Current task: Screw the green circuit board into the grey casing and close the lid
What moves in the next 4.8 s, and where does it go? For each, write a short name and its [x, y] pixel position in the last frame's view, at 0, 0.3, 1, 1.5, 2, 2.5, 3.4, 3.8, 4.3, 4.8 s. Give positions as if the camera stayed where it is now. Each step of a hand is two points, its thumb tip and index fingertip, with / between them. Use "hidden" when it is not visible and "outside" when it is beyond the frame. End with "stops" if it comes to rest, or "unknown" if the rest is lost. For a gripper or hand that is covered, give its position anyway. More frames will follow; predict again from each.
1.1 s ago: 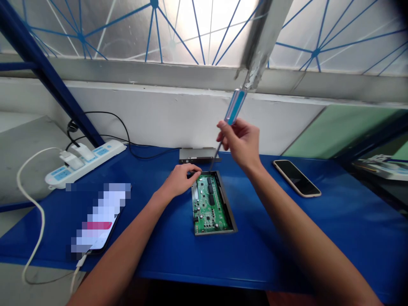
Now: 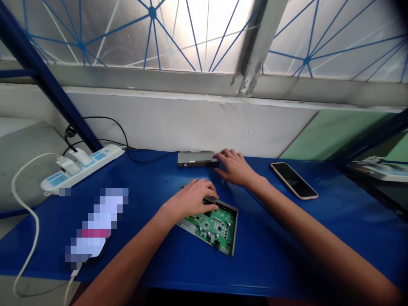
grey casing with green circuit board: [209, 221] [210, 215] [209, 179] [203, 180] [204, 182] [204, 181] [204, 186] [204, 186] stops
grey metal lid: [198, 158] [195, 159] [253, 154] [225, 179] [224, 179] [223, 179] [220, 181] [220, 179] [224, 174] [219, 181]
left hand: [218, 208]/[219, 201] [218, 200]/[218, 196] [201, 166]/[192, 165] [201, 166]/[191, 166] [202, 166]/[192, 166] [201, 167]/[192, 166] [207, 169]/[196, 167] stops
right hand: [217, 169]/[214, 159] [202, 167]/[199, 162] [260, 151]/[245, 154] [235, 170]/[226, 171] [235, 170]/[227, 171] [236, 170]/[227, 171] [231, 171]/[223, 175] [232, 169]/[226, 178] [240, 168]/[233, 176] [233, 171]/[228, 182]

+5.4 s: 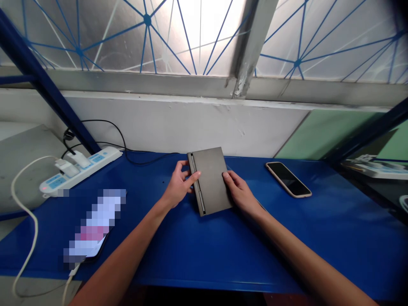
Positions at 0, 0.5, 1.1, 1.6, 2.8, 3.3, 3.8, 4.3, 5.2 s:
blue-handled screwdriver: hidden hidden hidden hidden [247, 192] [244, 188] [273, 165] [265, 182] [264, 183]
small black screw: [163, 182] [163, 182] [163, 182] [163, 182] [163, 182] [162, 183] [177, 179] [197, 175] [199, 171]
left hand: [201, 171]/[192, 166] [203, 173]/[192, 167] [204, 176]/[194, 167] [203, 173]/[196, 163] [152, 149]/[153, 157] [164, 182]/[161, 182] [184, 169]/[186, 169] [192, 166]/[192, 166] [196, 169]/[197, 170]
right hand: [223, 172]/[220, 180] [222, 174]/[221, 182] [221, 179]/[220, 186] [220, 186]/[214, 179] [211, 200]/[201, 186] [243, 187]/[245, 188] [261, 159]/[253, 168] [246, 171]/[230, 178] [245, 173]/[230, 175]

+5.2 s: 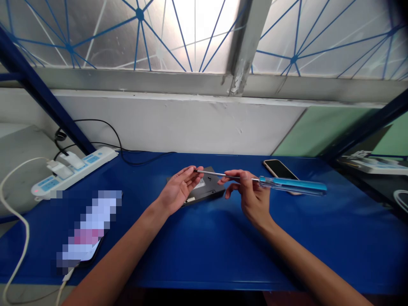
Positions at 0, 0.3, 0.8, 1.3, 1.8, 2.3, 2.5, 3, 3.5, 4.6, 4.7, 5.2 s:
blue-handled screwdriver: [261, 181] [262, 181] [265, 176] [277, 149] [231, 156] [229, 157] [229, 156] [224, 154] [228, 155] stops
small black screw: [196, 170] [196, 170] [197, 171] [209, 181] [208, 198] [209, 199] [210, 196] hidden hidden hidden hidden hidden
left hand: [193, 168]/[194, 169] [193, 168]/[194, 170] [197, 171]/[198, 173] [210, 178]/[211, 183] [206, 178]/[207, 182] [207, 180]/[208, 184] [214, 186]/[215, 183] [221, 184]/[223, 186] [224, 185]/[219, 183] [223, 184]/[220, 183] [220, 183]/[220, 184] [224, 186]/[220, 179]
right hand: [242, 172]/[227, 174] [241, 172]/[227, 173] [243, 168]/[229, 171] [242, 165]/[235, 162] [221, 172]/[217, 172] [215, 173]/[223, 180] [213, 172]/[225, 179] [215, 173]/[211, 167] [216, 170]/[225, 173] [212, 172]/[224, 174] [212, 172]/[217, 170] [215, 172]/[221, 174]

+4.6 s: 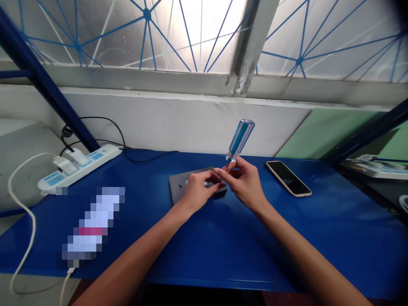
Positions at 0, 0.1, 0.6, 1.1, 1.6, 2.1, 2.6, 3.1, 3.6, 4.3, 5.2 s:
blue-handled screwdriver: [232, 156] [231, 156] [233, 154] [232, 154] [228, 152] [228, 152] [252, 161] [235, 193] [228, 189] [232, 151] [215, 147]
grey casing with green circuit board: [198, 186] [198, 186] [198, 187] [197, 186] [198, 185] [198, 185] [191, 184] [183, 188] [183, 197] [193, 208] [193, 208]
left hand: [225, 184]/[222, 182] [223, 183]/[222, 184] [227, 186]/[222, 179] [224, 183]/[225, 184] [222, 184]/[226, 181] [223, 184]/[224, 182] [208, 188]/[192, 168] [191, 176]/[193, 165] [194, 181]/[191, 167] [196, 187]/[189, 178] [197, 187]/[189, 179]
right hand: [215, 171]/[227, 174] [215, 171]/[220, 170] [218, 172]/[224, 173] [224, 160]/[220, 147] [220, 151]/[223, 153] [219, 152]/[234, 159] [247, 144]/[252, 148] [217, 171]/[224, 177] [215, 170]/[219, 173] [227, 147]/[232, 134] [206, 148]/[223, 149]

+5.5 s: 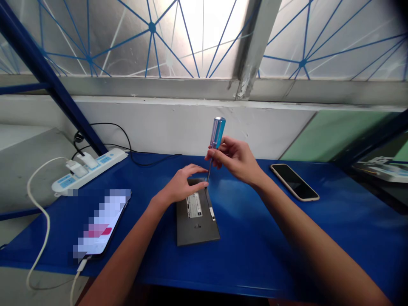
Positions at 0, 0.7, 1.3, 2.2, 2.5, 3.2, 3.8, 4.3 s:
left hand: [207, 182]/[208, 172] [214, 179]/[210, 179] [215, 180]/[213, 173] [214, 177]/[207, 178] [214, 183]/[211, 176] [213, 179]/[206, 180] [212, 181]/[211, 183] [214, 179]/[208, 177]
right hand: [208, 151]/[213, 154] [205, 152]/[216, 154] [206, 163]/[212, 168] [203, 165]/[210, 164] [204, 165]/[204, 166] [201, 163]/[210, 165] [205, 167]/[200, 163] [204, 164]/[208, 165]

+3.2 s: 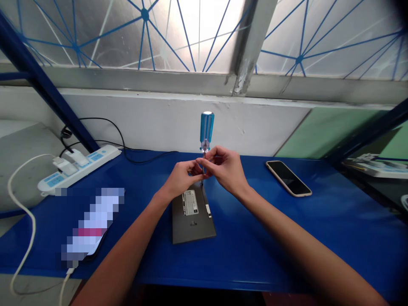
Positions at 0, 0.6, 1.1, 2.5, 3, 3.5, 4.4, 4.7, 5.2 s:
blue-handled screwdriver: [205, 146] [206, 147] [204, 146] [226, 136] [239, 146] [232, 175] [241, 186] stops
grey casing with green circuit board: [193, 209] [193, 209] [193, 209] [193, 209] [193, 209] [193, 209] [198, 208] [200, 196] [185, 195]
left hand: [210, 177]/[203, 177] [209, 178]/[208, 180] [211, 177]/[204, 174] [202, 181]/[202, 179] [162, 179]/[163, 175] [190, 166]/[193, 168] [183, 159]/[187, 167] [161, 153]/[172, 157] [191, 162]/[199, 168]
right hand: [197, 160]/[207, 162] [202, 164]/[196, 160] [200, 161]/[204, 162] [213, 146]/[211, 151] [229, 147]/[225, 152] [230, 177]/[234, 181] [200, 202]/[205, 192] [204, 190]/[208, 164] [222, 195]/[214, 198]

